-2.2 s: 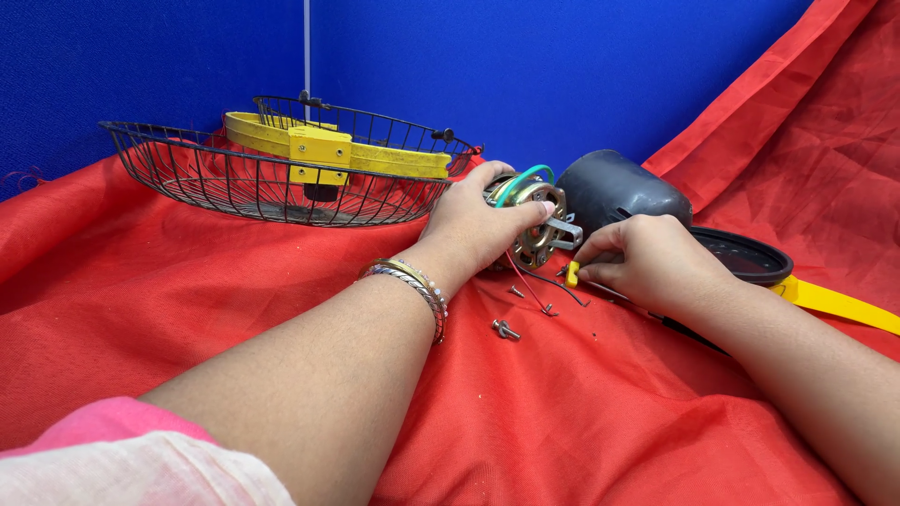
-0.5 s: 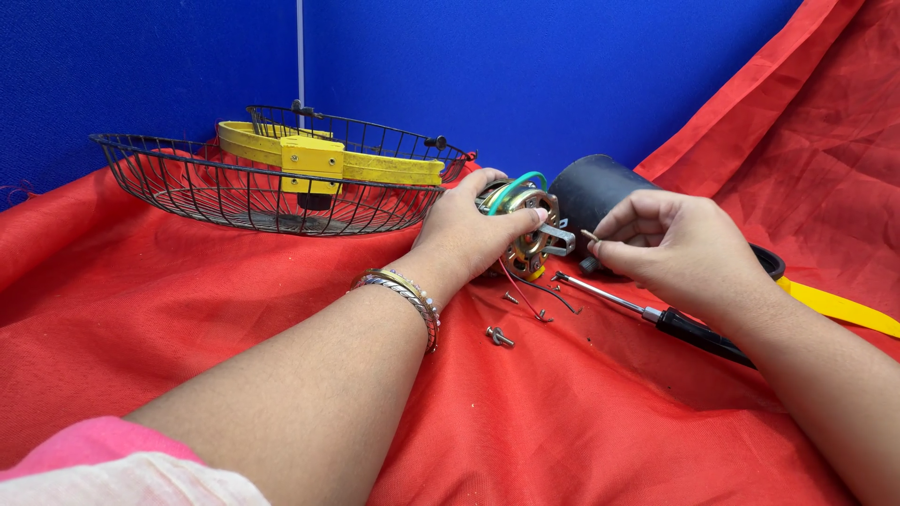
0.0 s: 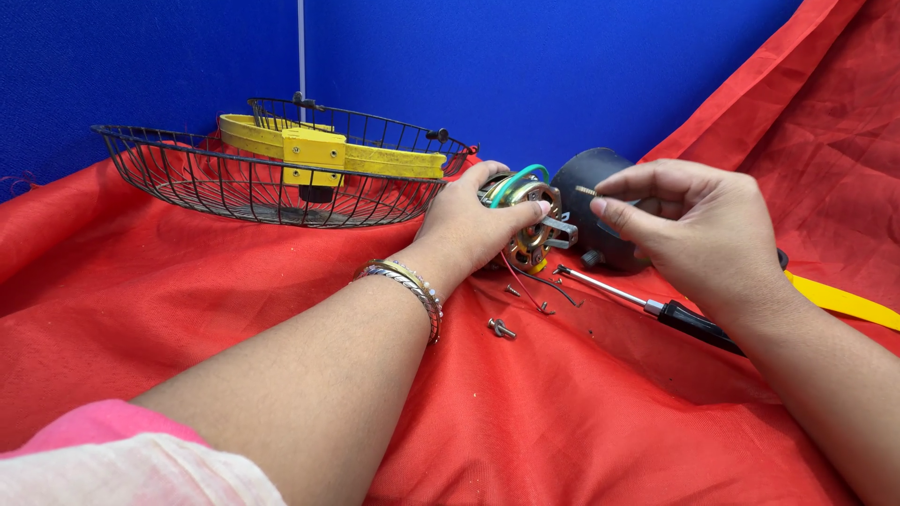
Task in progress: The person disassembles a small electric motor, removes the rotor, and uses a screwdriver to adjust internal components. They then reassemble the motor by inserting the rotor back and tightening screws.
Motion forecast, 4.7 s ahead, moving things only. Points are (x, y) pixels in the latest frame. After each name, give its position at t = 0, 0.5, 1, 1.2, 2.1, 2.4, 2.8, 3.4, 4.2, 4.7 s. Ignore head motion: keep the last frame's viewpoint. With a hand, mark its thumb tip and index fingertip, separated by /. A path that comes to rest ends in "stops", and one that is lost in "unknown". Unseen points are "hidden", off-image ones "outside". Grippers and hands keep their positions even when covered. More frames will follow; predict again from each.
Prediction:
long thin screw: (586, 191) (546, 197) (542, 198) (546, 199) (599, 296) (599, 298) hidden hidden hidden hidden
short silver screw: (512, 290) (512, 290) (512, 290) (512, 290) (512, 290) (512, 290) (512, 290) (523, 251) (538, 196) (538, 194)
left hand: (547, 214)/(509, 176) (548, 212)/(507, 174) (538, 208)/(505, 173) (536, 207)/(504, 172) (532, 201)/(501, 174) stops
right hand: (600, 205)/(600, 190) (561, 202)/(557, 196) (553, 206)/(550, 197) (558, 206)/(556, 200) (597, 294)/(595, 288) (596, 285)/(594, 280) (554, 286)/(539, 272) (557, 289)/(543, 278) (550, 199)/(545, 188) (546, 197)/(547, 191)

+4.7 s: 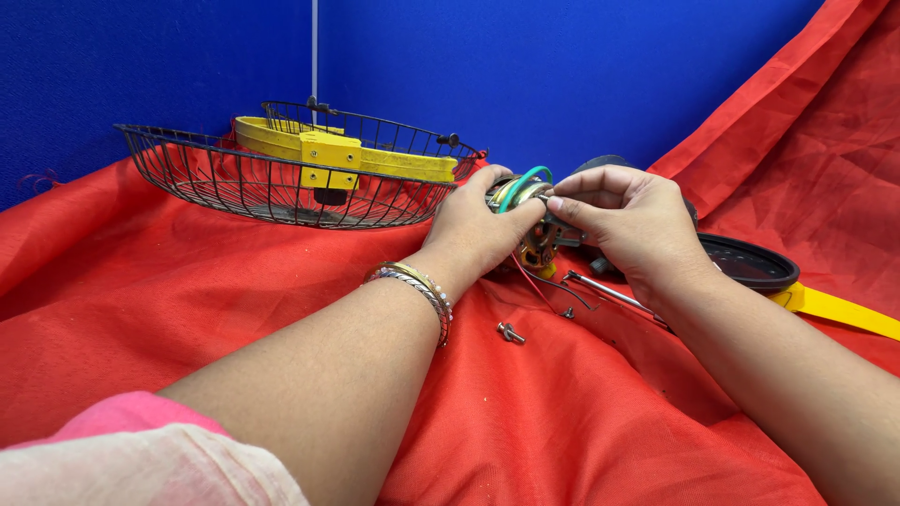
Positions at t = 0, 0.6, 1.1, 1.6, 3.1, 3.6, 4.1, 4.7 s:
right hand: (553, 200)/(554, 194) (552, 198)/(552, 190) (551, 194)/(550, 187) (551, 191)/(546, 194) (571, 282)/(558, 269) (570, 195)/(557, 184) (554, 199)/(549, 190) (555, 201)/(552, 189)

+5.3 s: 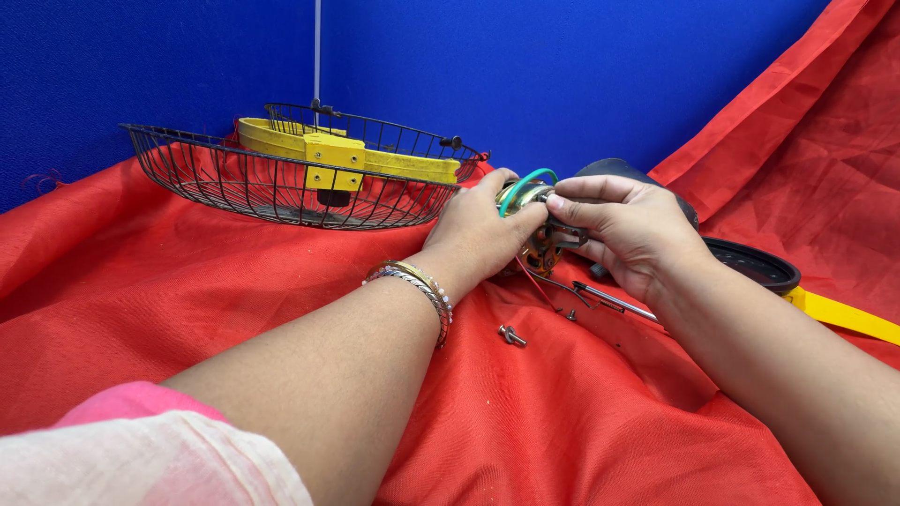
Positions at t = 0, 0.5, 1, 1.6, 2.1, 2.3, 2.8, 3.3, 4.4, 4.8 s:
small metal electric motor with wires: (534, 224) (535, 221) (536, 220) (535, 222) (532, 220) (531, 220) (531, 222) (532, 219) (551, 214) (553, 213)
left hand: (540, 206)/(511, 176) (538, 203)/(506, 174) (539, 203)/(505, 175) (539, 202)/(506, 183) (538, 201)/(504, 178) (537, 200)/(504, 179) (539, 202)/(507, 178) (538, 197)/(514, 179) (553, 181)/(549, 183) (560, 183)/(537, 187)
right hand: (558, 196)/(553, 187) (551, 191)/(546, 187) (544, 184)/(546, 198) (546, 192)/(549, 190) (542, 186)/(550, 181) (542, 187)/(546, 179) (537, 182)/(554, 183) (595, 183)/(598, 182) (600, 173)/(554, 189) (602, 173)/(556, 190)

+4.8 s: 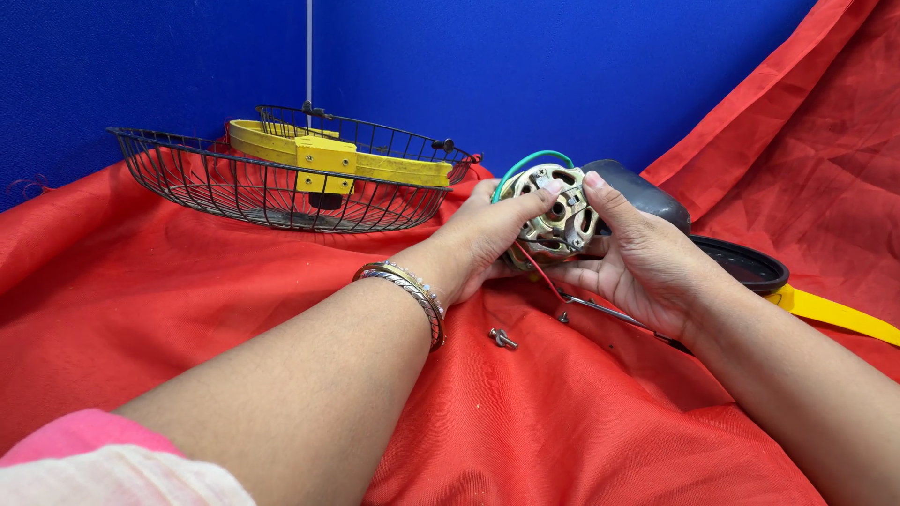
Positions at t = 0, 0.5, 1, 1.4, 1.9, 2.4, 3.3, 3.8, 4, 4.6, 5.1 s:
small metal electric motor with wires: (547, 214) (547, 214) (529, 210) stops
black-handled screwdriver: (675, 343) (675, 343) (675, 343) (721, 292) (696, 265) (674, 269) (675, 281) (679, 284) (679, 284) (674, 293) (670, 291)
left hand: (553, 184)/(531, 188) (551, 181)/(541, 184) (532, 190)/(497, 168) (534, 194)/(492, 169) (538, 202)/(488, 166) (543, 209)/(494, 166) (542, 222)/(505, 171) (545, 226)/(510, 175) stops
right hand: (594, 173)/(549, 190) (591, 176)/(543, 190) (696, 332)/(699, 313) (736, 316)/(726, 309) (720, 298)/(709, 262) (707, 303)/(704, 261) (719, 293)/(711, 276) (719, 331)/(714, 303) (727, 311)/(716, 299) (709, 331)/(706, 325) (724, 290)/(700, 307)

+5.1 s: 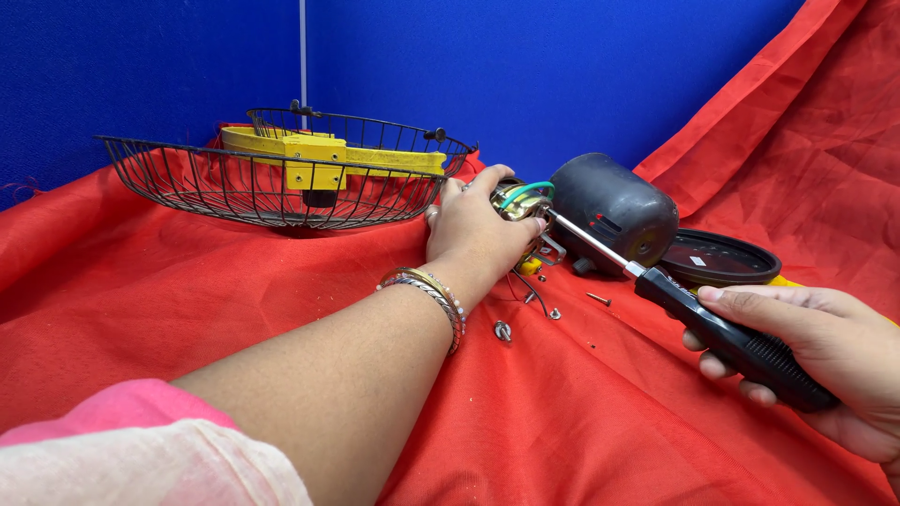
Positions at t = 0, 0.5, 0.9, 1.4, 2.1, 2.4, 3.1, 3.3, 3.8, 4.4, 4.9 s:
right hand: (719, 290)/(695, 306) (715, 331)/(713, 317) (729, 296)/(711, 310) (717, 347)/(712, 316) (739, 305)/(712, 313) (703, 354)/(715, 318) (731, 308)/(727, 316) (697, 344)/(722, 326) (737, 319)/(719, 335) (729, 314)/(716, 321) (718, 354)/(720, 328)

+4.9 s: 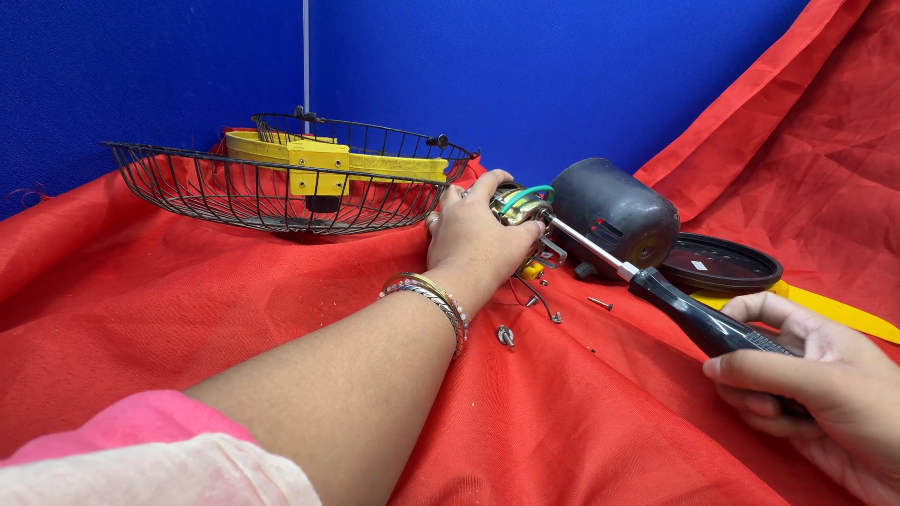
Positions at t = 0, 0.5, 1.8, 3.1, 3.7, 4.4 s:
right hand: (718, 357)/(720, 331) (759, 302)/(731, 333) (738, 314)/(717, 334) (743, 303)/(716, 333) (728, 336)/(721, 337) (724, 343)/(722, 337)

